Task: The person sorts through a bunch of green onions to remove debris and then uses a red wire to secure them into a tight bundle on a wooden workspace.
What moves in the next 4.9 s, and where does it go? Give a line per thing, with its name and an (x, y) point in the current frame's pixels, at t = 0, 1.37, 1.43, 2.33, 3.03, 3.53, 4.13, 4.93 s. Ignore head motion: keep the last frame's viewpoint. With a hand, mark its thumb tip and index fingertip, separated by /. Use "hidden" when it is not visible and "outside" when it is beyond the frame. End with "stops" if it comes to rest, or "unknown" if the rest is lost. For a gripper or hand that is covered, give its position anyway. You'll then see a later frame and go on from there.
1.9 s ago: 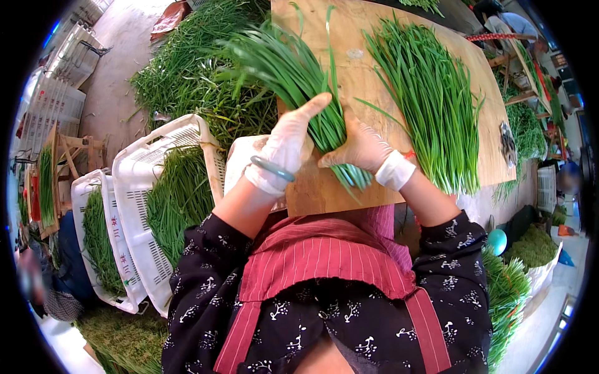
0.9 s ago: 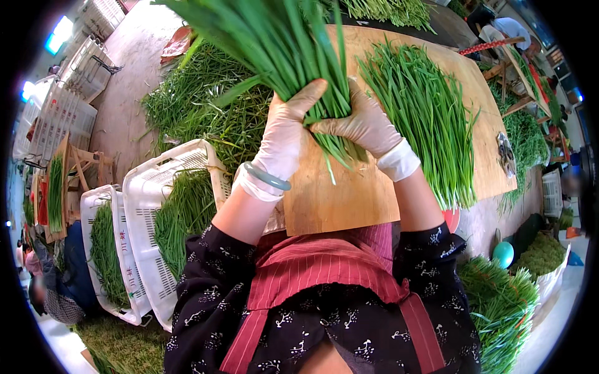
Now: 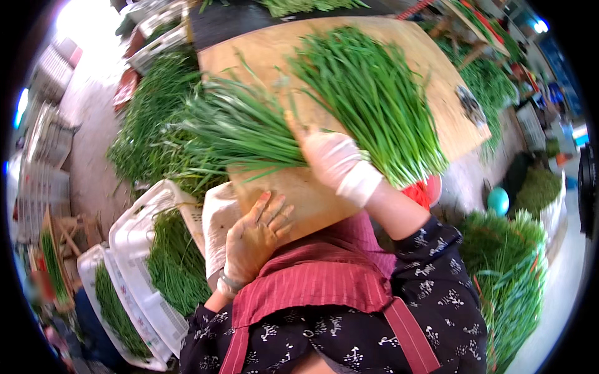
red wire tie: hidden (356, 161) (356, 161) hidden hidden (359, 139) (345, 134) (344, 132)
left hand: (241, 206)/(272, 190) (428, 129)/(432, 111) (426, 130)/(429, 112) (400, 174)/(401, 138) (395, 196)/(391, 164) (363, 142)/(360, 136) (354, 131)/(354, 132) (351, 131)/(352, 130)
right hand: (317, 148)/(292, 109) (404, 152)/(423, 115) (404, 155)/(424, 118) (448, 116)/(446, 106) (350, 141)/(350, 140) (368, 129)/(364, 126) (434, 128)/(432, 122) (425, 123)/(420, 120)

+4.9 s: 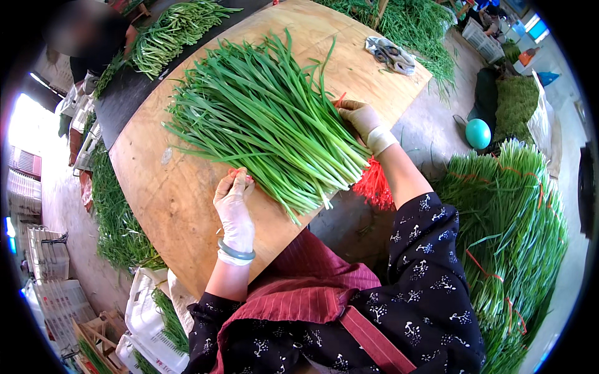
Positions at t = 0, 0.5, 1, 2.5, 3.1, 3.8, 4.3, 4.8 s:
large bundle of green onions: (270, 123) (265, 126) (224, 153) (208, 172) (203, 171) (199, 171) (213, 180) (145, 216)
red wire tie: (240, 174) (241, 170) (246, 156) (183, 202) (186, 202) (194, 207) (224, 204) (180, 243)
left hand: (239, 174)/(241, 173) (241, 171)/(241, 168) (189, 173)/(190, 170) (188, 200)/(190, 201) (193, 203)/(189, 200) (194, 209)/(191, 206) (210, 208)/(184, 184) (229, 249)/(190, 221)
right hand: (335, 108)/(330, 106) (329, 107)/(329, 110) (252, 154)/(255, 148) (200, 198)/(191, 198) (195, 199)/(190, 199) (202, 211)/(202, 195) (236, 192)/(239, 197) (184, 218)/(193, 211)

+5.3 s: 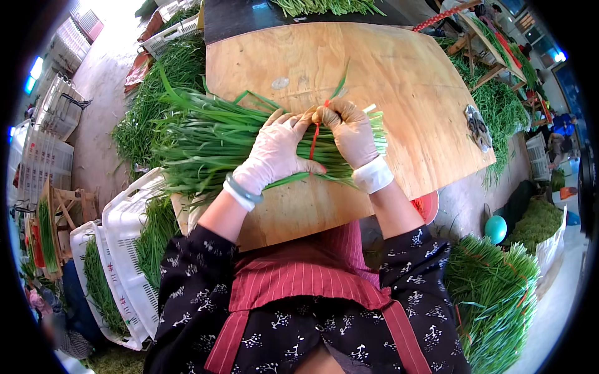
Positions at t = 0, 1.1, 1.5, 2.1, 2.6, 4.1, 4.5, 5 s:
large bundle of green onions: (262, 145) (252, 174) (255, 177) (247, 177) (262, 172) (325, 12) (214, 129) (230, 161)
red wire tie: (314, 138) (304, 193) (304, 193) (304, 193) (304, 193) (286, 137) (326, 117) (289, 149)
loose green onion leaf: (339, 86) (339, 86) (321, 104) (176, 66) hidden hidden hidden hidden
left hand: (323, 167)/(308, 111) (299, 191)/(308, 153) (298, 190)/(309, 159) (301, 190)/(311, 155) (296, 231)/(296, 183) (333, 74)/outside (87, 156)/(105, 124) (262, 186)/(237, 120)
right hand: (312, 116)/(314, 116) (313, 185)/(337, 141) (292, 137)/(304, 142) (272, 85)/(265, 71) (331, 133)/(326, 110) (337, 43)/(339, 30) (202, 125)/(203, 103) (293, 133)/(299, 112)

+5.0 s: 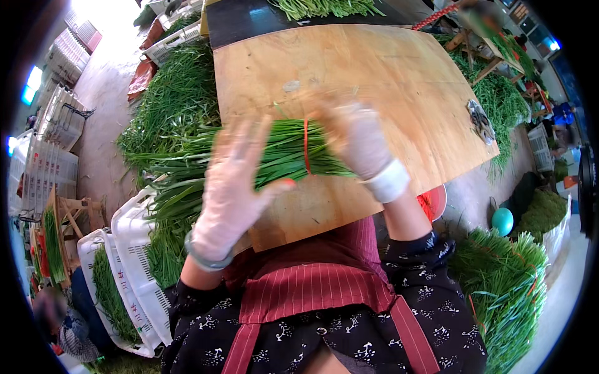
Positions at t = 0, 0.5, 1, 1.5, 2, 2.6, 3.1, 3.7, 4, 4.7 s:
large bundle of green onions: (253, 159) (265, 160) (257, 165) (247, 144) (251, 129) (251, 161) (273, 147) (291, 172) (401, 135) hidden
red wire tie: (306, 147) (306, 147) (306, 147) (311, 145) (302, 122) (328, 167) (322, 162) (315, 155) (425, 98) hidden
left hand: (284, 183)/(259, 119) (301, 182)/(292, 126) (302, 179)/(293, 124) (300, 170)/(302, 104) (290, 141)/(294, 89) (313, 153)/(319, 112) (313, 152)/(316, 133) (307, 151)/(306, 119) (411, 88)/(399, 58) (373, 78)/(373, 43)
right hand: (311, 131)/(316, 112) (351, 134)/(352, 134) (323, 77)/(328, 32) (330, 148)/(311, 96) (330, 151)/(306, 134) (329, 179)/(328, 175) (332, 169)/(330, 157) (280, 191)/(295, 158) (387, 160)/(413, 119) unknown

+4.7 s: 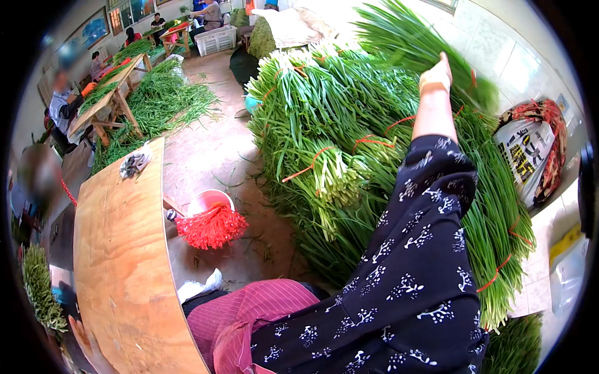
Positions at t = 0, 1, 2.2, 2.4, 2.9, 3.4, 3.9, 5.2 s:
red wire tie: hidden hidden (227, 205) (189, 182) (119, 280) (115, 298) (131, 285) (133, 314)
left hand: (87, 330)/(71, 317) outside (77, 330)/(98, 337) (95, 354)/(106, 353) (159, 343)/(140, 342) (155, 351)/(142, 348) (183, 317)/(160, 310) (86, 323)/(91, 315)
right hand: (411, 52)/(425, 53) (192, 199)/(190, 200) (235, 201)/(236, 204) (208, 178)/(204, 182) (148, 297)/(147, 302) (145, 304)/(138, 308) (147, 268)/(127, 268) (86, 303)/(73, 267)

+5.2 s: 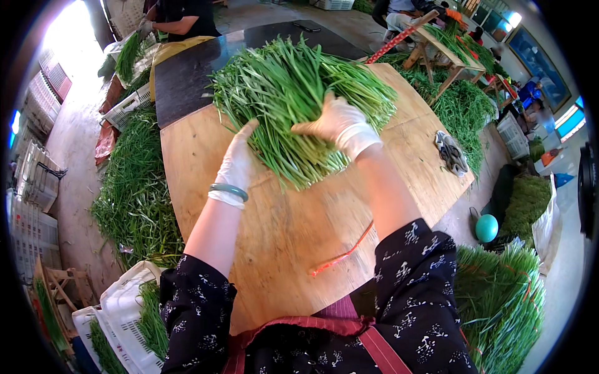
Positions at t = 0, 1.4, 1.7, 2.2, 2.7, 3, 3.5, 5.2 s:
handful of loose green onions: (285, 126) (238, 150) (234, 146) (234, 154) (231, 156) (226, 151) (225, 155) (184, 184)
left hand: (256, 122)/(267, 124) (229, 147)/(232, 144) (231, 150)/(231, 143) (218, 160)/(226, 155) (210, 146)/(209, 138) (184, 108)/(175, 104) (186, 134)/(203, 136) (192, 198)/(168, 186)
right hand: (296, 127)/(334, 95) (275, 139)/(283, 136) (280, 125)/(286, 124) (269, 90)/(286, 84) (201, 160)/(206, 143) (209, 170)/(212, 139) (209, 156)/(217, 107) (198, 212)/(214, 159)

